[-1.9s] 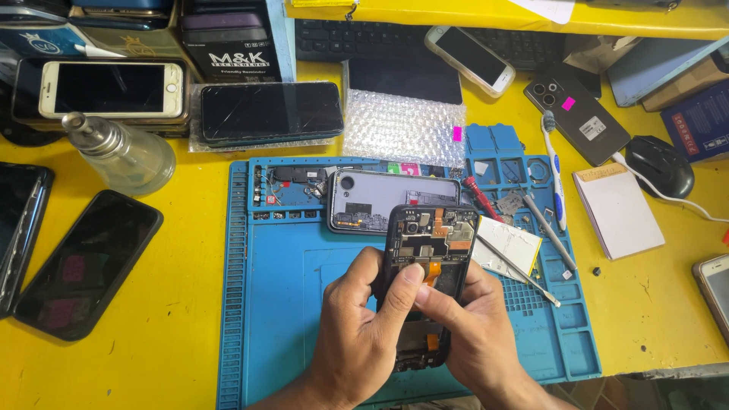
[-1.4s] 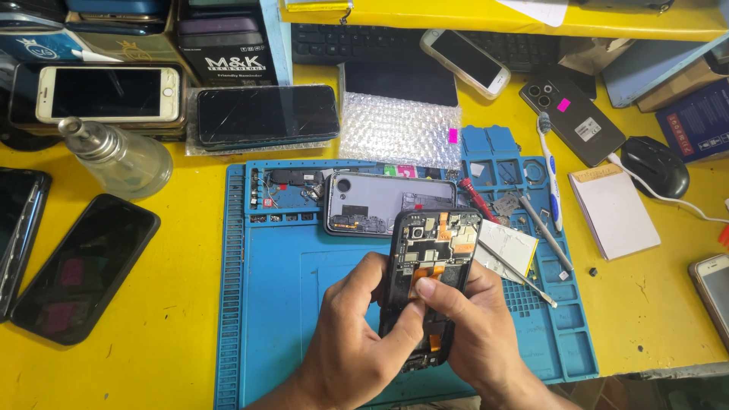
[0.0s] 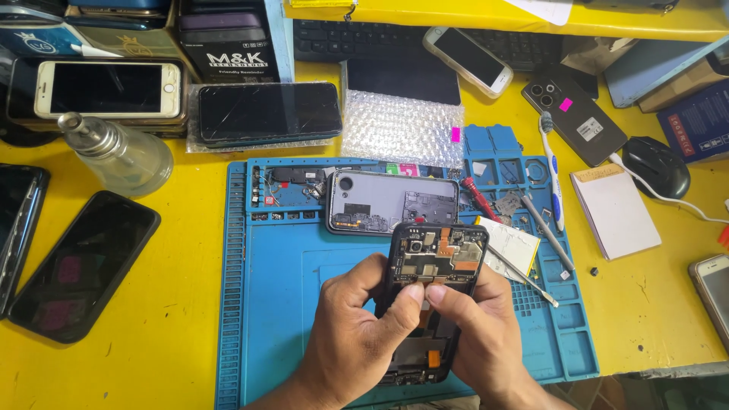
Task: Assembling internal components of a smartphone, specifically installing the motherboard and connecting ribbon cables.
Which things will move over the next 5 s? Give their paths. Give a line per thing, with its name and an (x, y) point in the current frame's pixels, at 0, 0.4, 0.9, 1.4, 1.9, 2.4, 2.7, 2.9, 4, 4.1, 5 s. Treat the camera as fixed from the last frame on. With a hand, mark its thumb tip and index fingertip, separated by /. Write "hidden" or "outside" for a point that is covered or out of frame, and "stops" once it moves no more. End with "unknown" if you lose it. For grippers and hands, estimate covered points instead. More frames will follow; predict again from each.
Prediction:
opened black smartphone with exposed motherboard: (429, 304) (432, 308) (436, 309) (428, 283) (407, 261) (409, 258) (405, 265) (405, 264) (415, 259) (415, 258) (403, 248)
left hand: (415, 290)/(423, 283) (416, 292)/(425, 288) (430, 306)/(423, 311) (417, 268)/(438, 236) (396, 234)/(405, 236) (401, 240)/(407, 220) (396, 243)/(406, 238) (394, 241)/(405, 231) (413, 256)/(418, 242) (411, 254)/(415, 247) (402, 256)/(409, 231)
right hand: (436, 290)/(432, 286) (439, 293)/(432, 283) (444, 299)/(432, 290) (439, 265)/(426, 247) (413, 239)/(402, 226) (414, 251)/(405, 243) (412, 254)/(400, 246) (411, 251)/(398, 242) (423, 247)/(412, 239) (420, 247)/(410, 241) (412, 248)/(403, 260)

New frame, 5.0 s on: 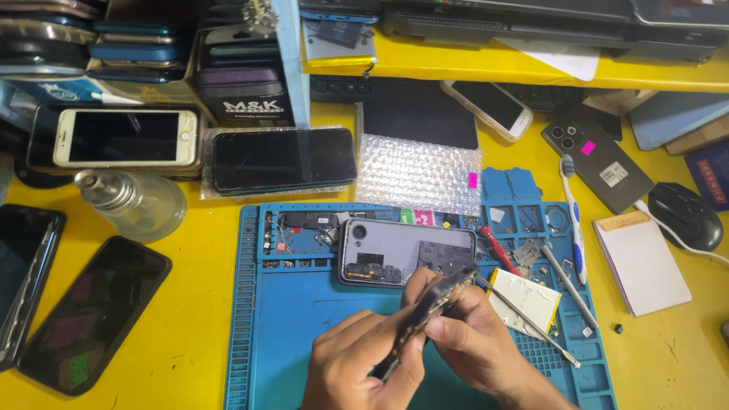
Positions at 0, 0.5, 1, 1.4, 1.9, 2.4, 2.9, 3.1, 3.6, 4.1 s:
opened black smartphone with exposed motherboard: (421, 321) (411, 324) (415, 319) (420, 326) (423, 329) (424, 327) (426, 327) (429, 326) (429, 317) (418, 305)
left hand: (420, 333)/(428, 305) (402, 335)/(411, 302) (403, 331)/(407, 331) (406, 328)/(420, 314) (418, 325)/(429, 312) (424, 326)/(435, 304) (429, 323)/(435, 303) (424, 324)/(436, 297) (420, 325)/(435, 297) (402, 302)/(424, 272)
right hand: (430, 323)/(420, 330) (423, 324)/(412, 320) (421, 308)/(416, 318) (430, 306)/(411, 298) (426, 300)/(410, 295) (432, 300)/(419, 304) (435, 293)/(422, 291) (439, 292)/(428, 293) (453, 290)/(421, 275) (423, 326)/(408, 270)

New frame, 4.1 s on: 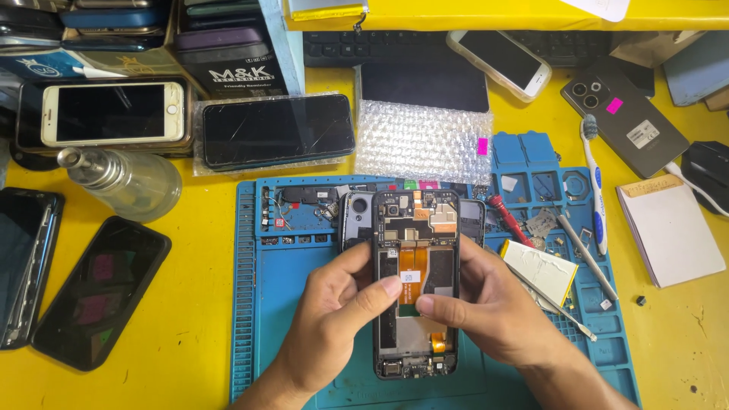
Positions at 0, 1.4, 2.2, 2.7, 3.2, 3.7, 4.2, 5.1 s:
opened black smartphone with exposed motherboard: (416, 282) (384, 322) (476, 369) (442, 399) (425, 378) (409, 392) (416, 391) (421, 388)
left hand: (397, 279)/(422, 247) (387, 386)/(379, 335) (400, 377)/(408, 344) outside (371, 402)/(384, 389) (374, 352)/(395, 346) (399, 367)/(409, 311) (401, 364)/(416, 343)
right hand: (422, 304)/(407, 245) (414, 356)/(399, 291) (502, 332)/(509, 306) (405, 395)/(379, 367) (403, 367)/(381, 324) (419, 361)/(425, 333) (437, 331)/(442, 326) (444, 348)/(449, 345)

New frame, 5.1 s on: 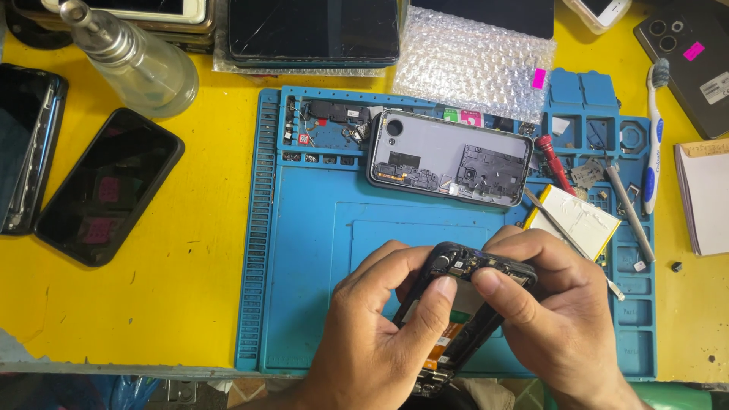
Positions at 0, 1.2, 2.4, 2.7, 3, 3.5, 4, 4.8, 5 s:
opened black smartphone with exposed motherboard: (458, 313) (445, 272) (452, 276) (461, 265) (452, 277) (459, 294) (466, 304) (478, 317) (474, 317)
left hand: (446, 281)/(458, 267) (449, 353)/(469, 253) (435, 394)/(467, 379) (391, 352)/(439, 326) (446, 302)/(458, 264) (461, 277)/(472, 262) (458, 279)/(473, 288) (480, 309)/(500, 294) (476, 309)/(493, 299)
right hand: (486, 278)/(489, 277) (421, 332)/(440, 292) (463, 326)/(460, 283) (459, 319)/(472, 280) (448, 326)/(462, 290) (452, 350)/(475, 315) (453, 357)/(477, 318) (485, 303)/(478, 280) (483, 301)/(475, 277)

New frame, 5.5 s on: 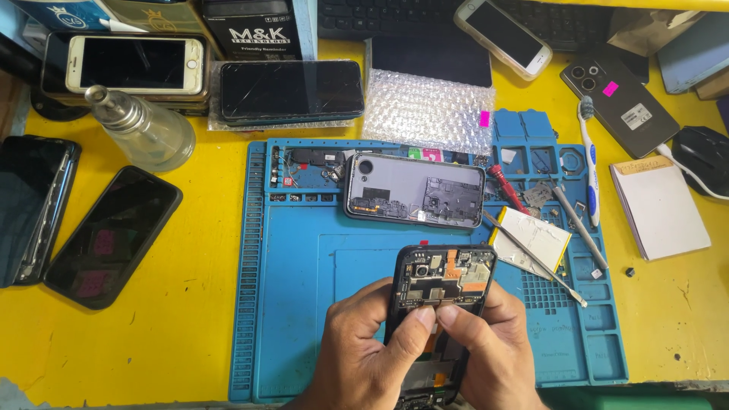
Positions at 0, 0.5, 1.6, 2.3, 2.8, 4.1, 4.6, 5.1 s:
opened black smartphone with exposed motherboard: (434, 326) (435, 336) (444, 340) (448, 343) (448, 341) (451, 333) (450, 334) (443, 334)
left hand: (426, 312)/(442, 305) (434, 327)/(444, 308) (451, 327)/(412, 359) (450, 330)/(427, 359) (435, 323)/(411, 357) (453, 323)/(459, 323) (454, 315)/(435, 342) (440, 319)/(448, 323)
right hand: (444, 311)/(437, 297) (451, 322)/(434, 313) (447, 308)/(444, 314) (448, 312)/(442, 312) (446, 309)/(444, 310) (448, 301)/(439, 310) (450, 301)/(456, 317) (448, 330)/(435, 296)

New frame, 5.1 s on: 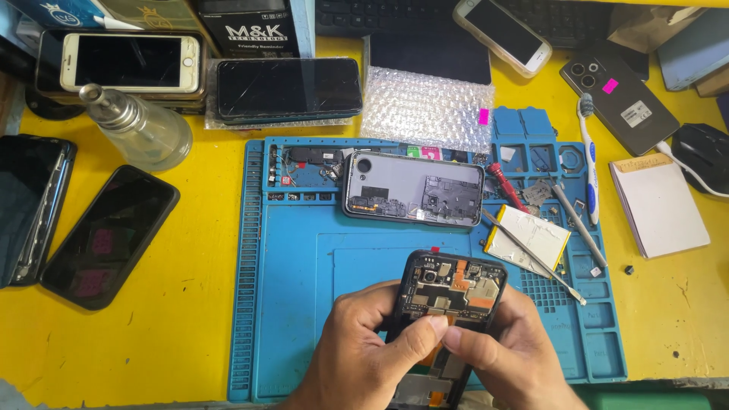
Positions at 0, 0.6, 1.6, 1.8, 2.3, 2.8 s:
opened black smartphone with exposed motherboard: (441, 335) (437, 334) (436, 333) (436, 332) (436, 311) (365, 292)
left hand: (437, 320)/(446, 324) (425, 314)/(452, 305) (429, 307)/(448, 293) (428, 306)/(447, 293) (420, 323)/(426, 315) (357, 296)/(365, 283)
right hand: (446, 331)/(433, 296) (448, 316)/(442, 293) (442, 304)/(437, 283) (442, 303)/(437, 279) (442, 296)/(437, 273) (366, 290)/(361, 268)

